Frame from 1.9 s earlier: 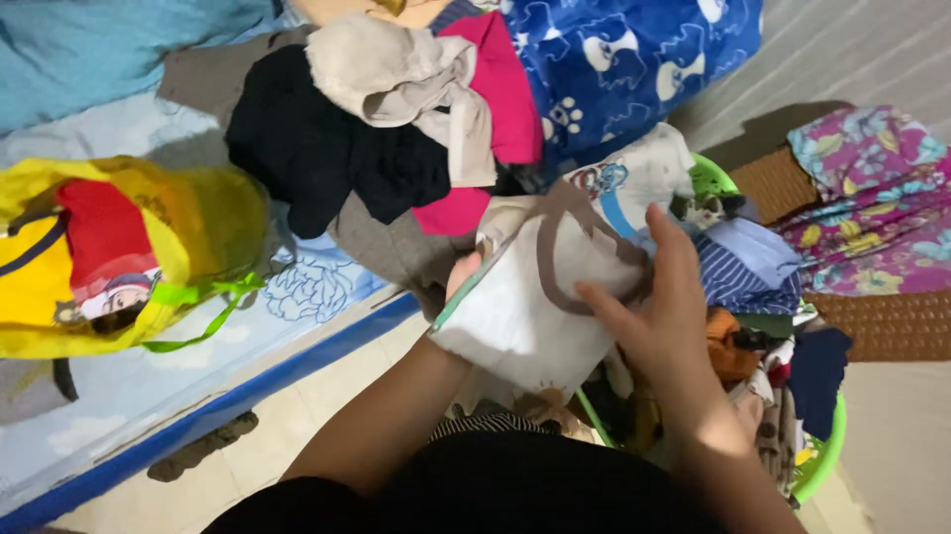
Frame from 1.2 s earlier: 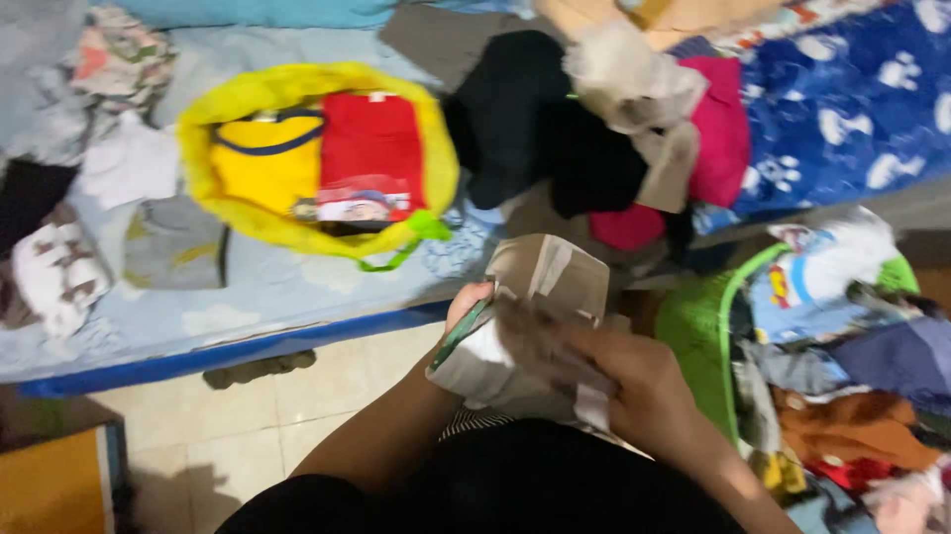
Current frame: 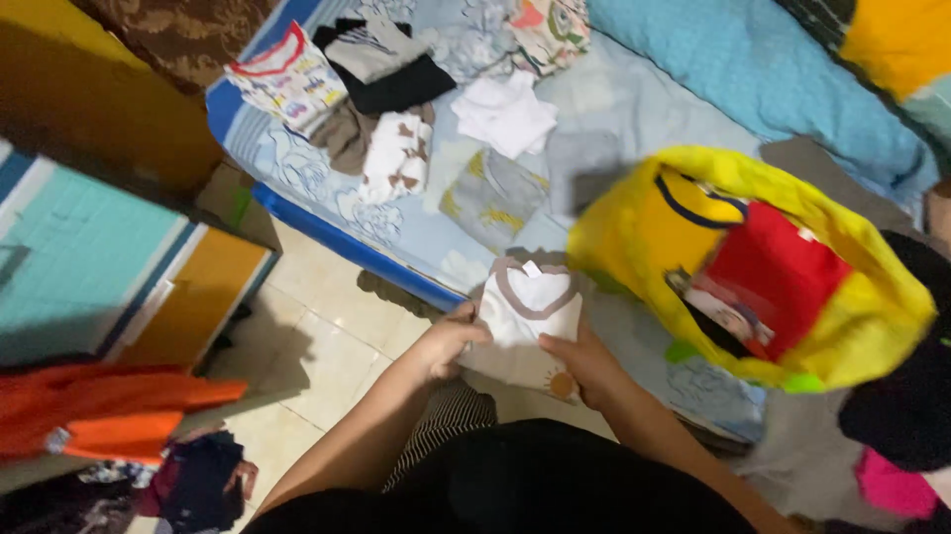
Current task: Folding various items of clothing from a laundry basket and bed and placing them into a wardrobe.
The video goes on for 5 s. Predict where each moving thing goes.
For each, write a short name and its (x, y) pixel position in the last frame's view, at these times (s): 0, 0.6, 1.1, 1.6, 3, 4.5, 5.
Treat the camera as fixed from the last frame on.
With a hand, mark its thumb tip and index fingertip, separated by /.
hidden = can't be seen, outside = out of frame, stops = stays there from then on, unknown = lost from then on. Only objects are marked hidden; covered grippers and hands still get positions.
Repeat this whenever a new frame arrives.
white shirt with brown collar: (526, 326) (391, 139) (387, 131) stops
white superhero print shirt: outside outside outside outside outside (907, 428) (905, 448)
left hand: (488, 332)/(502, 304) (383, 193)/(374, 155) (562, 291)/(593, 254) (752, 531)/(820, 523) outside (921, 334)/(940, 368) (917, 350)/(937, 386)
right hand: (541, 339)/(551, 299) (430, 249)/(456, 213) (563, 298)/(611, 260) outside outside (930, 530)/outside outside

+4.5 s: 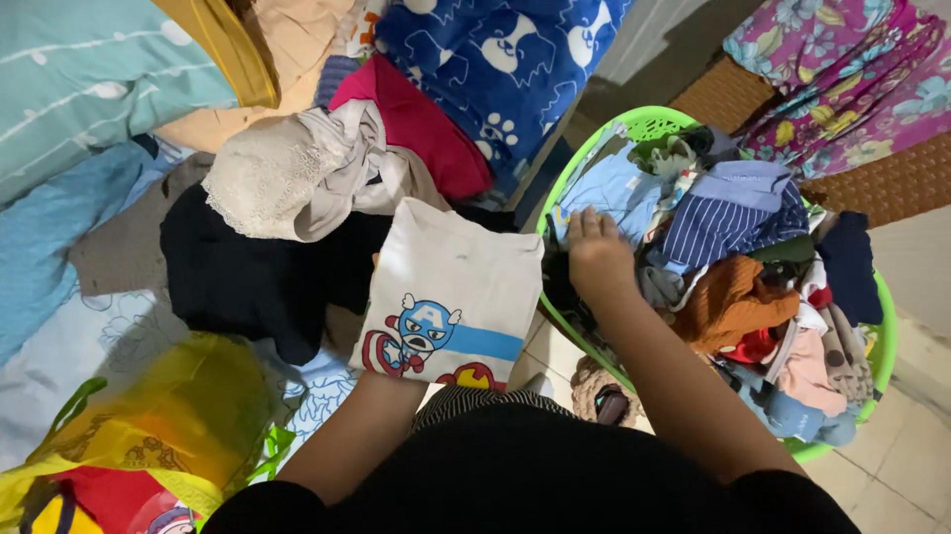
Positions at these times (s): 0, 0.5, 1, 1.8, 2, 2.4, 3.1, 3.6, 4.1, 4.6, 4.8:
white superhero print shirt: (450, 301) (477, 297) (444, 328) (383, 357) (389, 352) (409, 336) (415, 333) (372, 417) outside outside outside
light blue shirt with yellow buttons: (612, 200) (648, 167) (504, 245) (453, 281) (457, 280) (476, 268) (480, 263) (414, 366) outside outside outside
olive and teal folded clothes: hidden (592, 228) (592, 228) (605, 177) (600, 180) (630, 202) (708, 145) (376, 339) outside outside outside
left hand: (338, 278)/(384, 259) (364, 270)/(410, 255) (371, 311)/(421, 294) (322, 289)/(376, 277) (312, 278)/(366, 267) (353, 235)/(411, 228) (415, 187)/(487, 182) (338, 275)/(423, 256) outside outside outside
right hand: (581, 243)/(577, 213) (699, 151)/(687, 163) (505, 341)/(482, 283) (571, 247)/(581, 204) (595, 223)/(594, 204) (649, 194)/(646, 194) (772, 150)/(751, 148) (486, 360)/(475, 337) outside outside/(115, 528) outside

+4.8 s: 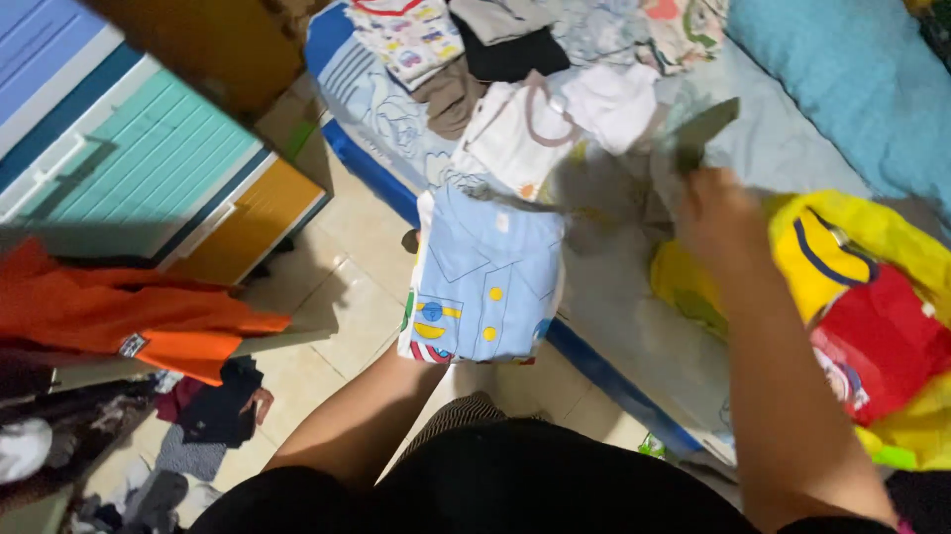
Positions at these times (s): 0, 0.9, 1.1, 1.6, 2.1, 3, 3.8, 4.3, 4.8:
white superhero print shirt: (422, 350) (259, 525) outside outside outside hidden hidden hidden hidden
light blue shirt with yellow buttons: (487, 276) (204, 435) (157, 518) outside outside hidden hidden hidden outside
olive and teal folded clothes: (695, 141) (580, 219) stops
left hand: (453, 213)/(497, 230) (130, 467)/(174, 393) outside/(123, 485) outside outside outside outside outside outside
right hand: (677, 202)/(684, 194) (262, 380)/(231, 337) (204, 455)/(163, 417) outside outside (50, 271)/(70, 259) outside outside outside

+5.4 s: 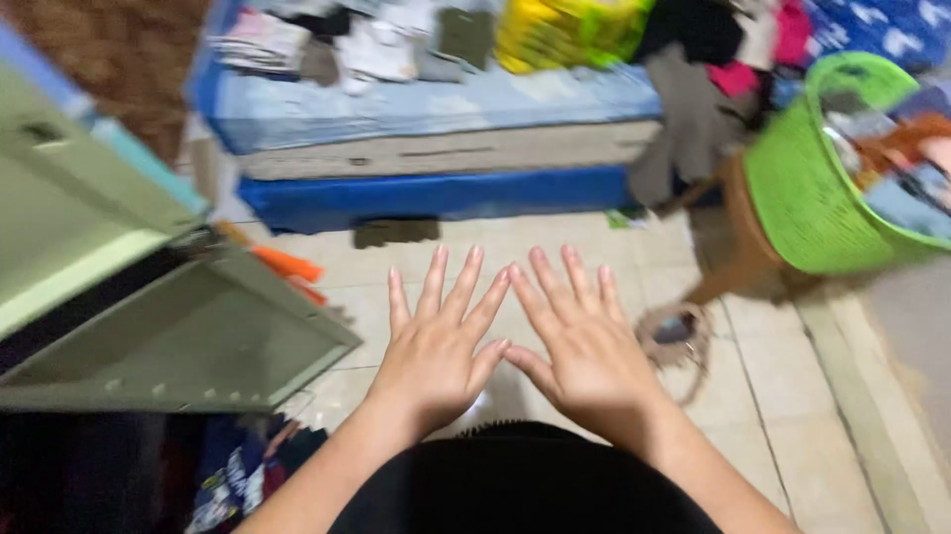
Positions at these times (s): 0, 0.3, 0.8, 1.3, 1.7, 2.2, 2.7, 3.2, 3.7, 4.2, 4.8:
rust orange buttoned garment: (899, 145) (899, 145) (899, 145) (899, 145) (899, 145) (899, 145) outside outside outside outside outside
left hand: (501, 347)/(499, 275) (696, 355)/(723, 283) (804, 245)/(836, 192) (850, 150)/(883, 106) (911, 135)/(944, 101) (915, 131)/outside (901, 148)/(948, 132) (942, 115)/(941, 149) (857, 117)/(863, 139) (758, 49)/(760, 60) (541, 27)/(532, 26)
right hand: (506, 358)/(515, 276) (708, 360)/(741, 289) (816, 251)/(857, 193) (847, 156)/(891, 113) (908, 140)/outside (927, 145)/outside outside (950, 123)/outside outside (794, 62)/(793, 46) (602, 36)/(597, 52)

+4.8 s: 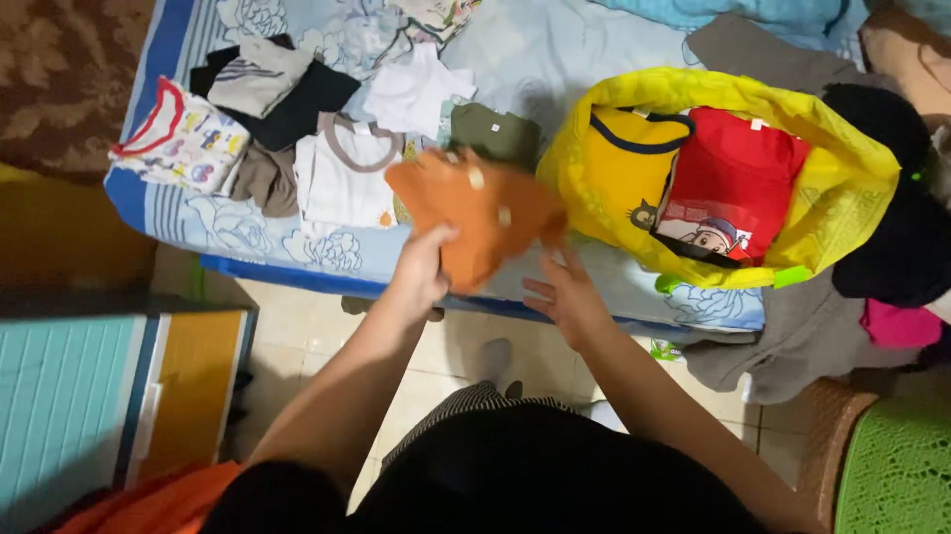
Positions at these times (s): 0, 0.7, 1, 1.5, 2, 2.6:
rust orange buttoned garment: (473, 215) (440, 109) (440, 109) hidden hidden hidden
left hand: (454, 229)/(454, 206) (612, 365)/(627, 317) (786, 467)/(839, 427) outside outside outside
right hand: (548, 258)/(558, 244) (623, 356)/(639, 321) (799, 476)/(866, 449) outside outside outside

